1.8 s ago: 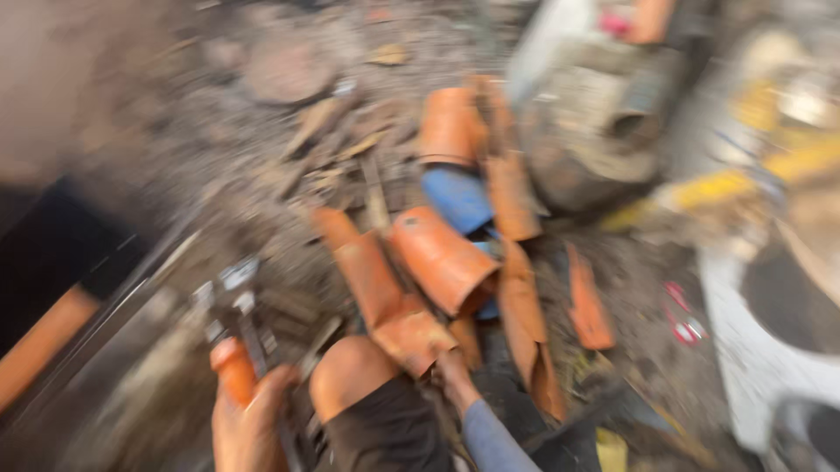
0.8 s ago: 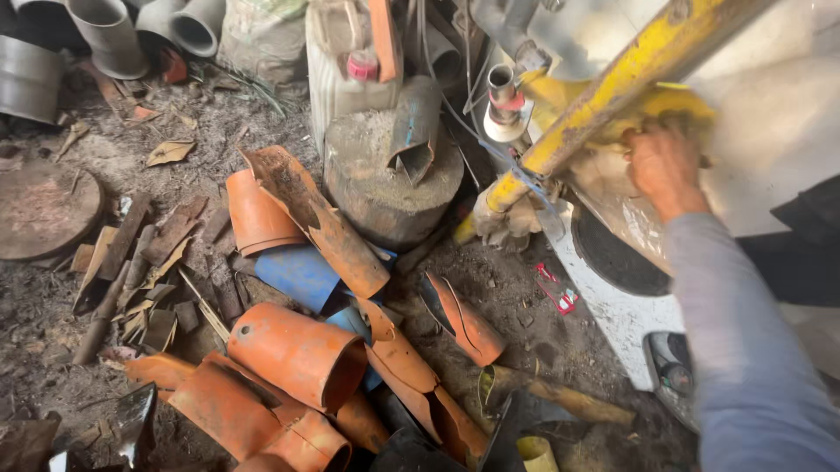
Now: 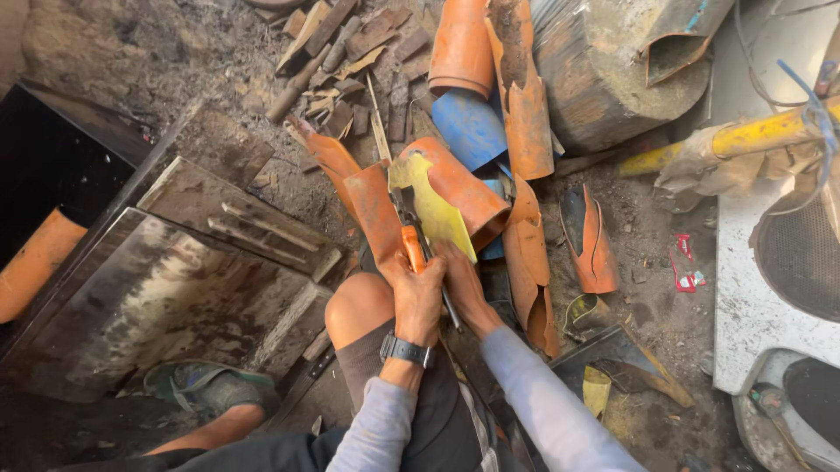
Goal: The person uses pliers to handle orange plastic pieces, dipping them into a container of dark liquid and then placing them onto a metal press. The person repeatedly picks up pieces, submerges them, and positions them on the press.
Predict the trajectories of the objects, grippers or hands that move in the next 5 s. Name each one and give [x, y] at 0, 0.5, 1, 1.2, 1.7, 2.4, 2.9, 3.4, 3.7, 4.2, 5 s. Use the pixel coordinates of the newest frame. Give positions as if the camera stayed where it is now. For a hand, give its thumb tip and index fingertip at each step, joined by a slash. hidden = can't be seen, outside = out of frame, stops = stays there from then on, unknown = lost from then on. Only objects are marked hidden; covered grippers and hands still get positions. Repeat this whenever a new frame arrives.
orange-handled pliers: [411, 240] [420, 232] [441, 226] [444, 230] [334, 265] outside outside outside outside outside outside
flat-jawed metal tongs: [428, 256] [439, 241] [459, 230] [460, 231] [376, 268] outside outside outside outside outside outside
yellow plastic piece: [436, 210] [401, 218] [404, 219] [413, 222] [359, 189] stops
dark grey pipe piece: [685, 33] [685, 33] [691, 19] [685, 39] [499, 209] hidden hidden hidden hidden hidden hidden
left hand: [443, 259]/[430, 253] [450, 246]/[438, 244] [470, 242]/[463, 245] [471, 240]/[465, 242] [377, 290]/[390, 289] outside outside outside outside outside outside
right hand: [438, 256]/[438, 261] [483, 146]/[491, 153] [629, 69]/[650, 47] [653, 96]/[663, 80] [545, 264]/[551, 253] [359, 313]/[349, 296] outside outside outside outside outside

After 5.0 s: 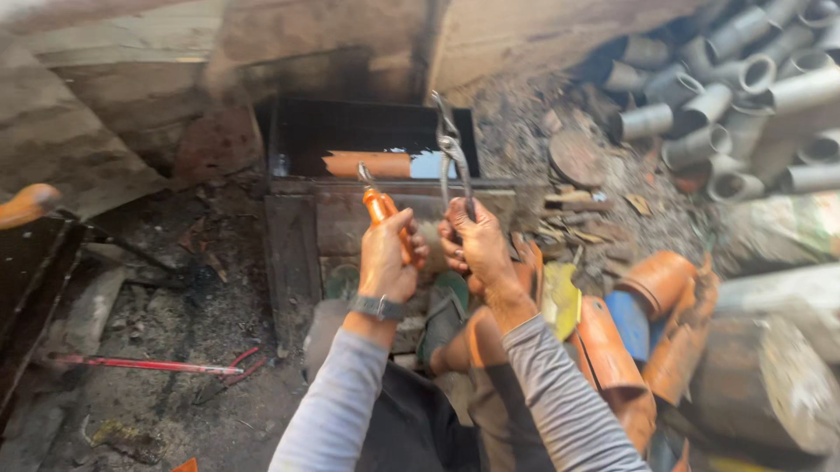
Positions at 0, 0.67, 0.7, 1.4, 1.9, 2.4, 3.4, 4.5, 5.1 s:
orange-handled pliers: [379, 207] [406, 194] [408, 193] [425, 190] [428, 187] [427, 187] [424, 181] [417, 182] [409, 195]
flat-jawed metal tongs: [453, 164] [407, 137] [408, 140] [423, 166] [439, 162] [430, 155] [445, 157] [385, 156] [384, 179]
left hand: [406, 216]/[401, 222] [429, 188]/[431, 194] [432, 187]/[431, 193] [450, 187]/[445, 192] [453, 185]/[447, 191] [454, 185]/[451, 190] [451, 180]/[447, 185] [446, 179]/[441, 183] [433, 188]/[431, 193]
right hand: [456, 206]/[453, 218] [422, 146]/[421, 148] [421, 149]/[421, 151] [442, 168]/[433, 161] [452, 167]/[450, 165] [444, 168]/[440, 165] [482, 165]/[464, 157] [408, 172]/[407, 170] [402, 175]/[405, 175]

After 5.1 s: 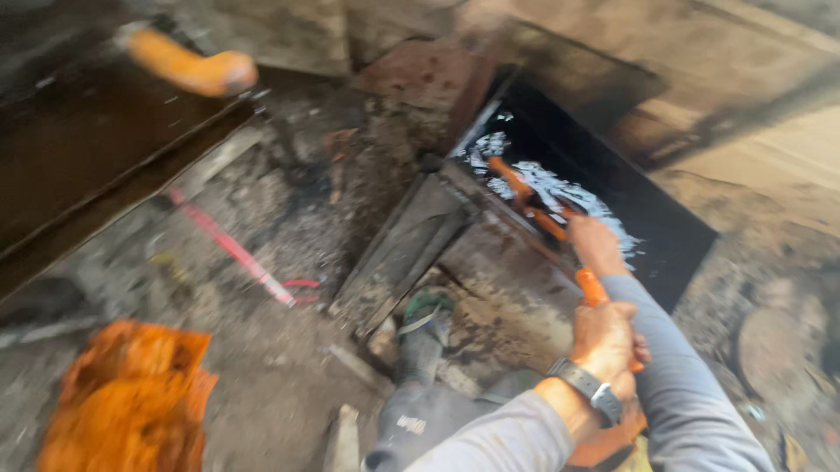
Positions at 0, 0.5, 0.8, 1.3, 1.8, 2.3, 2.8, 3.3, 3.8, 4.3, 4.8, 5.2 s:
orange-handled pliers: [591, 287] [536, 249] [495, 234] [508, 241] [547, 254] [593, 271] [599, 266] [572, 260] [569, 264] [566, 259] [568, 260] [575, 260]
flat-jawed metal tongs: [551, 216] [627, 227] [640, 253] [607, 277] [575, 285] [632, 299] [608, 295] [615, 284] [618, 284] [612, 284] [620, 286] [624, 285]
jagged orange pipe piece: [525, 197] [552, 188] stops
left hand: [630, 306]/[620, 306] [569, 261]/[564, 262] [530, 257]/[515, 256] [539, 245]/[533, 252] [571, 263]/[568, 271] [605, 277]/[600, 282] [612, 277]/[607, 282] [589, 271]/[586, 279] [591, 272]/[588, 280] [588, 269]/[585, 278] [589, 270]/[585, 277] [595, 271]/[592, 276]
right hand: [576, 228]/[577, 228] [611, 250]/[606, 246] [625, 280]/[619, 270] [617, 259]/[618, 274] [589, 262]/[581, 271] [615, 284]/[617, 295] [618, 284]/[617, 297] [599, 276]/[592, 290] [602, 277]/[593, 293] [598, 274]/[590, 289] [602, 275]/[596, 290] [608, 275]/[603, 294]

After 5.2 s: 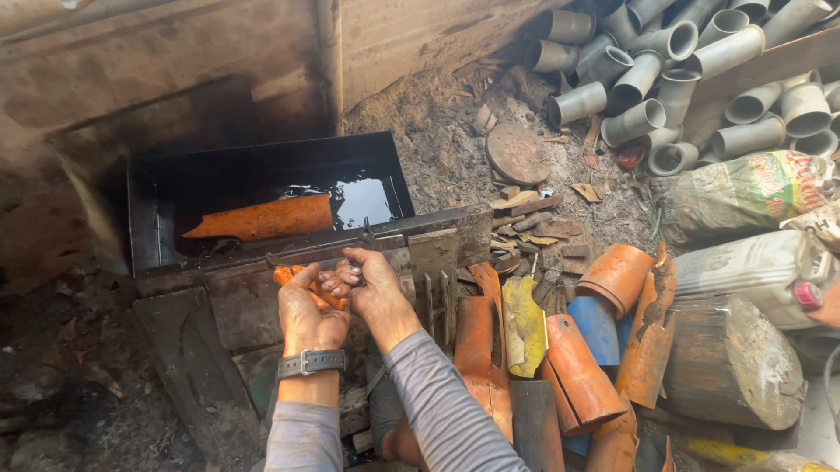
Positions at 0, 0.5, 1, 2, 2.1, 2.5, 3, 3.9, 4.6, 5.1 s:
flat-jawed metal tongs: [364, 244] [364, 243] [309, 196] [332, 188] [345, 193] [338, 206] [329, 189] [291, 196] [280, 178] [269, 173]
jagged orange pipe piece: [262, 219] [262, 219] [262, 219] [247, 228] [251, 230] [250, 234] [236, 218] [226, 235] [244, 228] [235, 220]
right hand: [348, 248]/[355, 266] [348, 249]/[352, 264] [335, 211]/[329, 209] [354, 199]/[354, 203] [363, 202]/[365, 207] [366, 215]/[356, 216] [363, 205]/[353, 205] [324, 197]/[320, 190] [301, 186]/[303, 168] [291, 182]/[291, 159]

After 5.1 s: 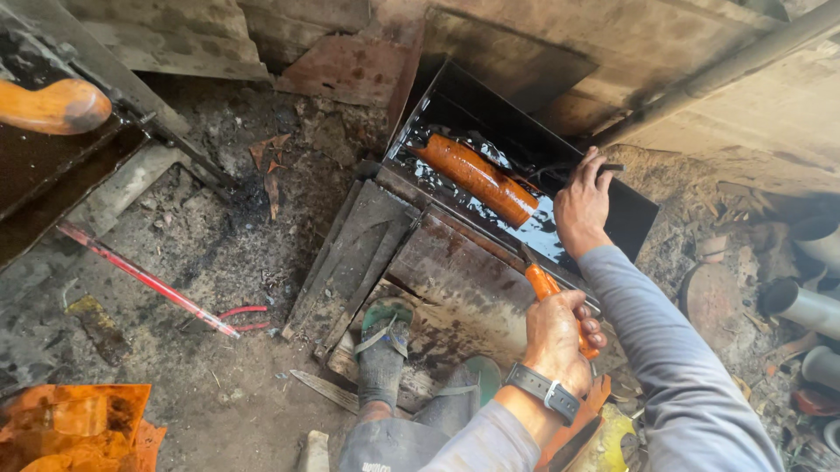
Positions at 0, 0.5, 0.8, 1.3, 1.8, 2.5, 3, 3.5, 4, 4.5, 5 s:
orange-handled pliers: [542, 283] [537, 277] [535, 277] [535, 279] [536, 278] [543, 278] [539, 277] [539, 279] [539, 274] [537, 276] [528, 274]
flat-jawed metal tongs: [554, 174] [544, 189] [571, 211] [573, 221] [558, 215] [568, 200] [552, 198] [590, 211] [608, 200] [556, 198] [548, 193]
jagged orange pipe piece: [479, 178] [478, 179] [494, 194] [500, 184] [492, 186] [502, 196] [494, 194] [509, 204] [535, 177] [461, 188] [480, 194]
left hand: [579, 296]/[573, 299] [574, 292]/[567, 295] [572, 288]/[566, 294] [572, 288]/[568, 294] [572, 289]/[566, 293] [580, 290]/[575, 294] [575, 289]/[569, 295] [577, 288]/[572, 293] [577, 283]/[571, 290] [577, 284]/[570, 290] [566, 281]/[560, 288]
right hand: [566, 196]/[580, 179] [560, 187]/[572, 183] [600, 217]/[603, 221] [591, 233]/[596, 226] [574, 202]/[582, 196] [585, 198]/[589, 197] [573, 203]/[579, 205] [620, 215]/[627, 206] [640, 208]/[648, 197] [582, 199]/[588, 192] [568, 193]/[574, 190]

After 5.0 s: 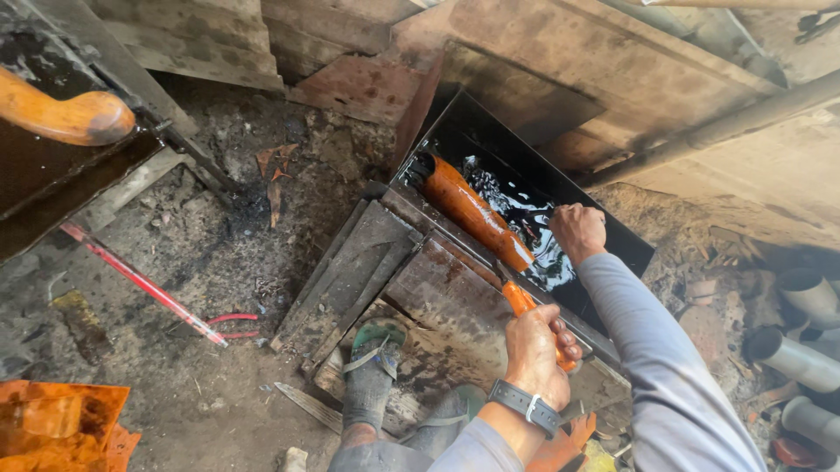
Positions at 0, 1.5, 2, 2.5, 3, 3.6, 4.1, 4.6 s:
flat-jawed metal tongs: [542, 219] [583, 231] [545, 237] [528, 235] [557, 243] [542, 229] [545, 232] [519, 214]
jagged orange pipe piece: [476, 212] [518, 213] [477, 207] [481, 207] [477, 198] [474, 197] [484, 201] [477, 198]
right hand: [562, 221]/[568, 219] [611, 242]/[616, 239] [566, 237]/[572, 231] [550, 239]/[562, 233] [578, 243]/[579, 243] [565, 232]/[569, 239] [563, 229]/[578, 228] [554, 237]/[544, 224]

